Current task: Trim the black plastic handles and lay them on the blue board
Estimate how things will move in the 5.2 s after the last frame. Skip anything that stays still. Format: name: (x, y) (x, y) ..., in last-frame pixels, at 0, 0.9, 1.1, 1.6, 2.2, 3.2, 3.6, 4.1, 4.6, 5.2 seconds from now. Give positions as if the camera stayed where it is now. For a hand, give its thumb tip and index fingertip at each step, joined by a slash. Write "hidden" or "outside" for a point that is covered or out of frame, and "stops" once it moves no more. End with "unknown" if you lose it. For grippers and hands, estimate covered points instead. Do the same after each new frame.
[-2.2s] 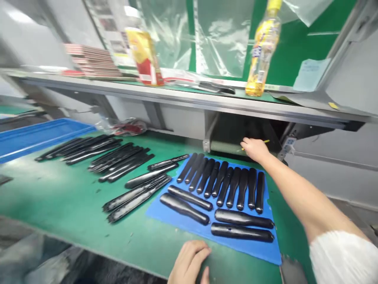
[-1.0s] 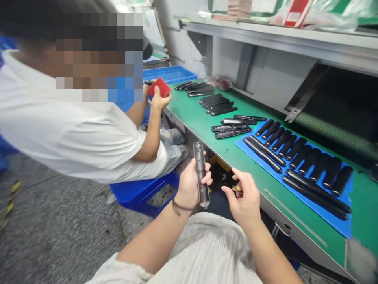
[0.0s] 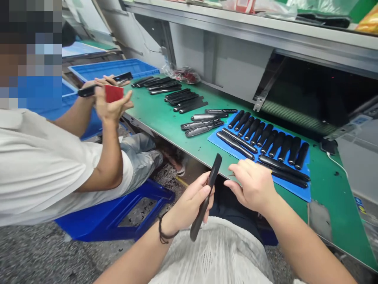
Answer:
yellow utility knife: (237, 207) (262, 182) (261, 186) (259, 194) (251, 203) (205, 199) (214, 205) (209, 199) (236, 186) (239, 185)
black plastic handle: (206, 197) (220, 192) (220, 192) (220, 191) (218, 180) (183, 173) (196, 195) (187, 198) (196, 203) (203, 204)
left hand: (210, 184)/(217, 171) (223, 178)/(231, 172) (223, 175)/(232, 170) (223, 173)/(232, 170) (219, 165)/(225, 171) (177, 161)/(184, 160) (196, 185)/(201, 187) (186, 185)/(188, 199) (194, 189)/(194, 201) (202, 179)/(207, 196)
right hand: (226, 181)/(230, 175) (218, 194)/(235, 191) (216, 198)/(232, 193) (215, 206)/(228, 200) (205, 228)/(224, 215) (196, 205)/(197, 186) (200, 208)/(203, 205) (206, 200)/(204, 198) (188, 220)/(209, 211) (212, 194)/(215, 198)

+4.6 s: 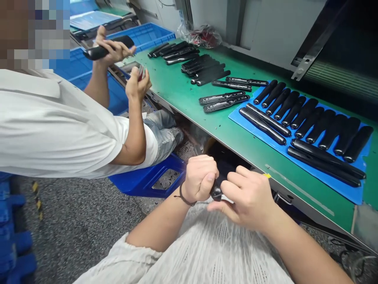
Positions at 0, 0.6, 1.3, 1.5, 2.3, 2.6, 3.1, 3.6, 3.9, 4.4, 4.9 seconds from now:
yellow utility knife: (265, 177) (268, 175) (297, 175) (293, 179) (267, 190) (264, 192) (225, 184) (221, 189) (235, 201) (238, 197) (284, 199)
black plastic handle: (215, 188) (222, 190) (226, 195) (226, 196) (224, 174) (217, 165) (202, 163) (198, 163) (212, 173) (222, 185) (228, 185)
left hand: (214, 174)/(213, 185) (223, 163)/(227, 181) (230, 170)/(230, 188) (232, 164)/(232, 183) (225, 134)/(226, 158) (211, 126)/(220, 145) (187, 138)/(194, 146) (182, 138)/(191, 145) (215, 166)/(212, 163) (224, 177)/(221, 185) (226, 171)/(224, 183)
right hand: (207, 205)/(229, 198) (234, 181)/(236, 186) (233, 181)/(251, 183) (229, 186)/(246, 182) (212, 207)/(232, 198) (206, 215)/(229, 203) (213, 188)/(221, 180) (210, 191)/(213, 182) (223, 194)/(224, 194) (223, 222)/(237, 203) (228, 209)/(245, 206)

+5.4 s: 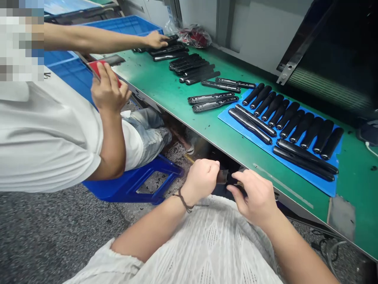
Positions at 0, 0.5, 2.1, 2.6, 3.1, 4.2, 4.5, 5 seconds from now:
yellow utility knife: (239, 184) (276, 182) outside outside outside (213, 207) (221, 201) (237, 155)
black plastic handle: (221, 177) (226, 179) hidden hidden (207, 94) stops
black plastic handle: hidden hidden outside (377, 103) outside (187, 155) (199, 155) (196, 164)
right hand: (228, 187)/(233, 182) (223, 185)/(242, 189) outside (357, 130)/(365, 118) outside (198, 193)/(200, 186) (206, 200)/(201, 202) (235, 155)/(228, 154)

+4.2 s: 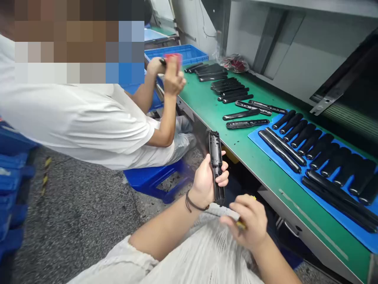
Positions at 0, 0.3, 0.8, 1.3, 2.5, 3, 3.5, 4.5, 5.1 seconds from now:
yellow utility knife: (242, 224) (249, 220) (270, 179) (336, 182) (278, 208) (244, 195) (244, 206) (260, 206) (294, 206)
black plastic handle: (217, 167) (228, 170) (229, 179) hidden (237, 169) (214, 164) (225, 173) (233, 204) (243, 191)
left hand: (211, 155)/(226, 154) (225, 156)/(240, 157) (234, 171)/(235, 169) unknown
right hand: (228, 207)/(231, 200) (234, 215)/(230, 216) (269, 179)/(261, 176) (258, 182)/(280, 180) (222, 221)/(242, 214) (244, 200)/(232, 184) (228, 200)/(230, 202) (225, 216)/(241, 211) (238, 198)/(251, 204)

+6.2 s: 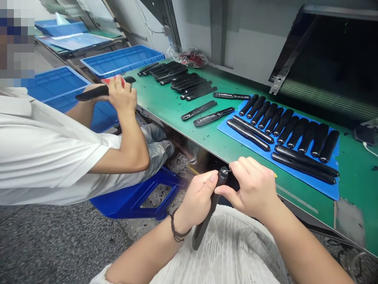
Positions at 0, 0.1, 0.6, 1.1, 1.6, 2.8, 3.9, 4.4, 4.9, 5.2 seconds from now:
yellow utility knife: (274, 175) (276, 175) (264, 182) (257, 191) (248, 200) (227, 194) (252, 206) (256, 203) (237, 204) (267, 186)
black plastic handle: (210, 208) (210, 208) (201, 204) (197, 195) (190, 183) (174, 193) (215, 171) (216, 147) (198, 121) hidden
left hand: (217, 172)/(214, 193) (218, 172)/(214, 193) (216, 161)/(214, 182) (210, 152)/(216, 172) (195, 137)/(205, 155) (188, 166)/(195, 192) (230, 205)/(224, 185) (233, 193)/(228, 176) (209, 148)/(213, 128) (229, 166)/(232, 142)
right hand: (215, 186)/(234, 181) (216, 186)/(236, 184) (209, 196)/(228, 192) (206, 211)/(225, 203) (193, 240)/(217, 219) (224, 191)/(225, 194) (232, 208)/(229, 202) (237, 202)/(237, 200) (224, 220)/(224, 200) (259, 188)/(249, 189)

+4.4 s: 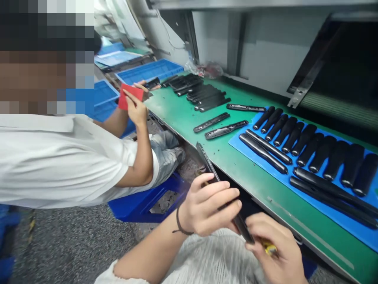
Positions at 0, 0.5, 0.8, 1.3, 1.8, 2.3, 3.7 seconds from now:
yellow utility knife: (269, 249) (246, 243) (284, 232) (277, 200) (351, 194) (320, 164) hidden
black plastic handle: (224, 193) hidden hidden (242, 154) (239, 131) (238, 120) (223, 107)
left hand: (241, 229)/(236, 209) (217, 178)/(223, 151) (239, 205)/(243, 168) unknown
right hand: (246, 243)/(246, 240) (229, 264)/(231, 234) (274, 232)/(261, 230) (258, 225)/(275, 206) (260, 199)/(279, 200) (315, 159)/(318, 163) unknown

